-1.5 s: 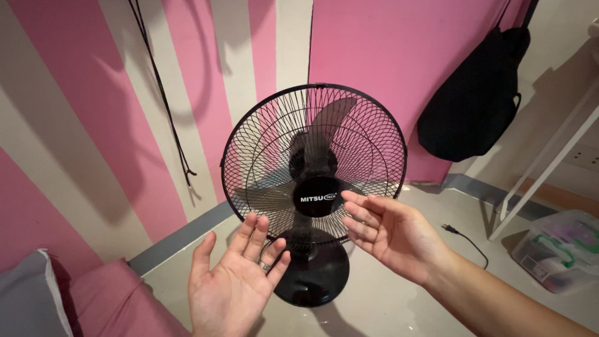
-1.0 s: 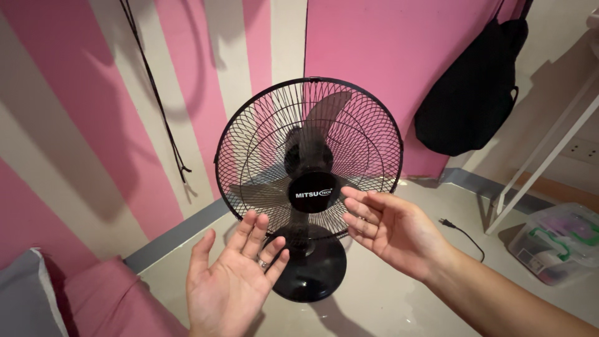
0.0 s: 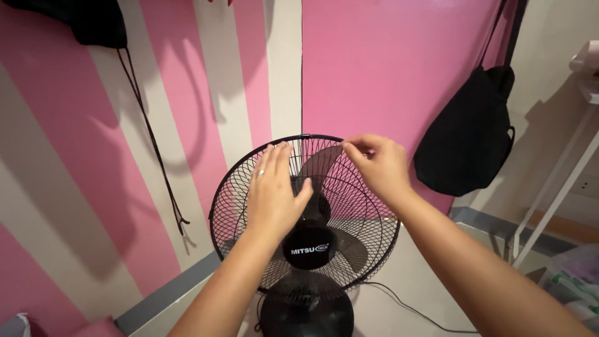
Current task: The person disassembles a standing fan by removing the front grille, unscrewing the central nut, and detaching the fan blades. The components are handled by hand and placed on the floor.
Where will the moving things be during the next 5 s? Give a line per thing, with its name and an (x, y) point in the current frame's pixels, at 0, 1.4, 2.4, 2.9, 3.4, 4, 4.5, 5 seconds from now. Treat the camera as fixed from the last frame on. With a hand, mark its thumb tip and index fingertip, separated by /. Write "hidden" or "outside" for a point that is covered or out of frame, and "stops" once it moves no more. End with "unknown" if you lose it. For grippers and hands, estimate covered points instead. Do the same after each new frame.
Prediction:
black wire front fan grille: (308, 234) (305, 216) (307, 219) (306, 218) (306, 216) (306, 219) (314, 217) (289, 230)
left hand: (309, 180)/(287, 144) (385, 220)/(395, 164) (391, 221)/(397, 168) (390, 220)/(396, 166) (390, 221)/(395, 167) (388, 221)/(393, 168) (382, 189)/(384, 157) (225, 188)/(213, 172)
right hand: (344, 145)/(347, 141) (403, 189)/(397, 187) (400, 188)/(393, 190) (404, 188)/(398, 190) (408, 190)/(402, 191) (408, 193)/(403, 192) (411, 183)/(411, 174) (266, 186)/(259, 180)

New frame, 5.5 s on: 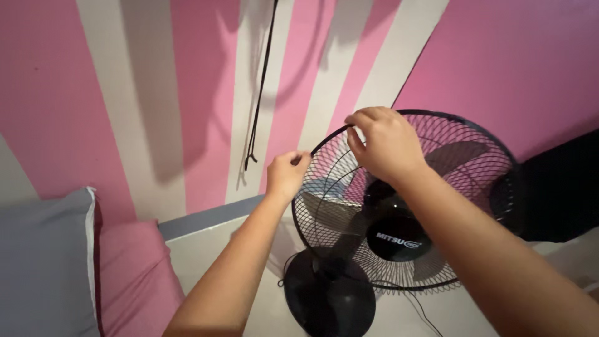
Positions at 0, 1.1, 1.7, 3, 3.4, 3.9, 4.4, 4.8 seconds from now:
black wire front fan grille: (401, 220) (406, 226) (407, 227) (420, 223) (422, 222) (405, 215) stops
left hand: (309, 154)/(306, 154) (308, 163)/(307, 169) (311, 167)/(307, 170) (310, 164)/(298, 169) (280, 206)/(286, 212) (301, 243)/(313, 248) (307, 242)/(327, 253) (307, 242)/(323, 253)
right hand: (351, 130)/(350, 124) (344, 139)/(345, 137) (334, 154)/(345, 140) (347, 150)/(356, 137) (353, 226)/(349, 222) (334, 278)/(324, 274) (339, 269)/(329, 265) (340, 270)/(330, 267)

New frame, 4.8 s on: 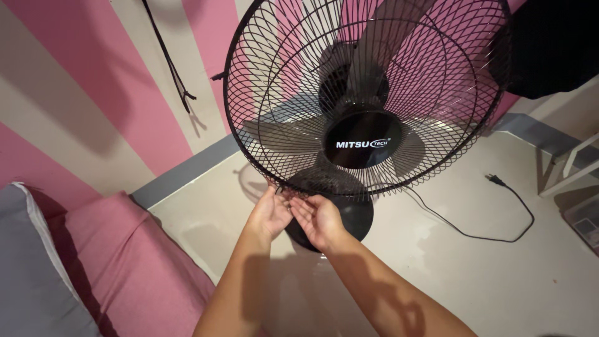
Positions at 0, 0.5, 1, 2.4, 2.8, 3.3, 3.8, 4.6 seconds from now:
black wire front fan grille: (363, 120) (362, 119) (348, 126) (347, 119) (343, 120) (340, 120) (366, 125) (365, 127)
left hand: (272, 178)/(292, 185) (272, 181)/(288, 187) (299, 198)/(327, 196) (341, 193)/(370, 183) (340, 194)/(369, 182) (333, 197)/(356, 196) (260, 154)/(249, 141) (236, 124)/(234, 118)
right hand: (311, 198)/(301, 198) (312, 198)/(300, 197) (363, 205)/(353, 198) (410, 179)/(394, 186) (406, 184)/(392, 187) (406, 186)/(395, 190) (463, 160)/(470, 148) (469, 137)/(476, 130)

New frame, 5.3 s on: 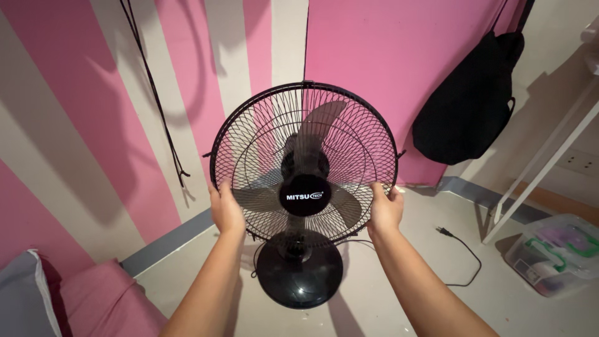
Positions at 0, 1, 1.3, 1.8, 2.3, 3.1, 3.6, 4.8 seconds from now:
black wire front fan grille: (305, 183) (306, 179) (308, 182) (308, 195) (307, 234) (480, 279) (504, 263) (424, 292)
left hand: (225, 179)/(212, 181) (245, 159)/(211, 168) (245, 164)/(214, 173) (237, 177)/(199, 186) (183, 203)/(188, 197) (292, 218)/(313, 207) (387, 242)/(374, 216) (364, 280)/(360, 266)
right hand: (375, 184)/(380, 183) (370, 166)/(393, 164) (370, 166)/(390, 163) (375, 174)/(405, 171) (417, 188)/(418, 178) outside outside (495, 319)/(494, 303)

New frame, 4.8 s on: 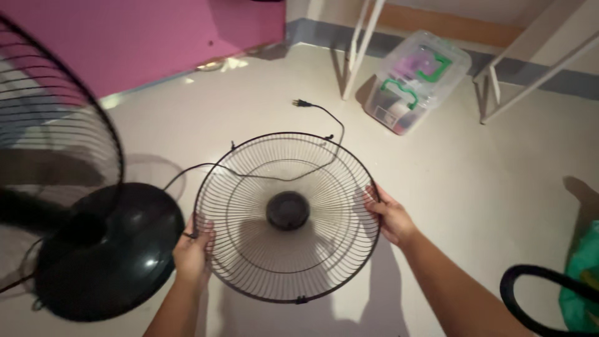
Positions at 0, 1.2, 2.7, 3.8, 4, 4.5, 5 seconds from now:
black wire front fan grille: (287, 213) (282, 217) (205, 313) stops
translucent gray three-blade fan propeller: (28, 161) (28, 161) outside outside outside outside outside
left hand: (211, 229)/(203, 210) (197, 236)/(178, 235) outside outside outside outside outside
right hand: (369, 205)/(367, 184) (367, 201)/(379, 186) outside outside outside outside outside

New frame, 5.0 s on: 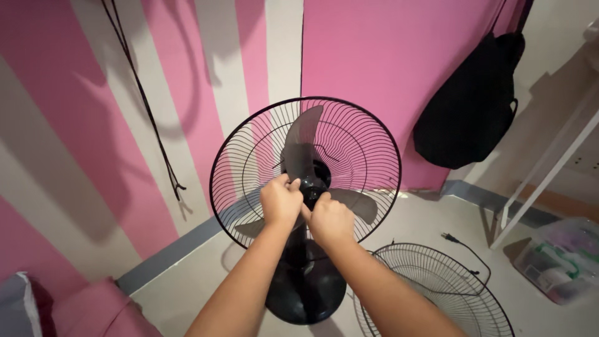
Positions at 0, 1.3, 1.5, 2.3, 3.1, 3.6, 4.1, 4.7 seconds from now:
left hand: (298, 182)/(293, 185) (291, 188)/(290, 191) (293, 188)/(289, 194) (291, 188)/(288, 194) (290, 189)/(286, 192) (289, 187)/(284, 190) (289, 188)/(286, 196) (289, 189)/(287, 191)
right hand: (300, 205)/(325, 208) (311, 188)/(318, 213) (307, 191)/(322, 213) (309, 194)/(322, 208) (311, 196)/(322, 204) (314, 211)/(299, 192) (305, 203)/(321, 214) (306, 209)/(315, 195)

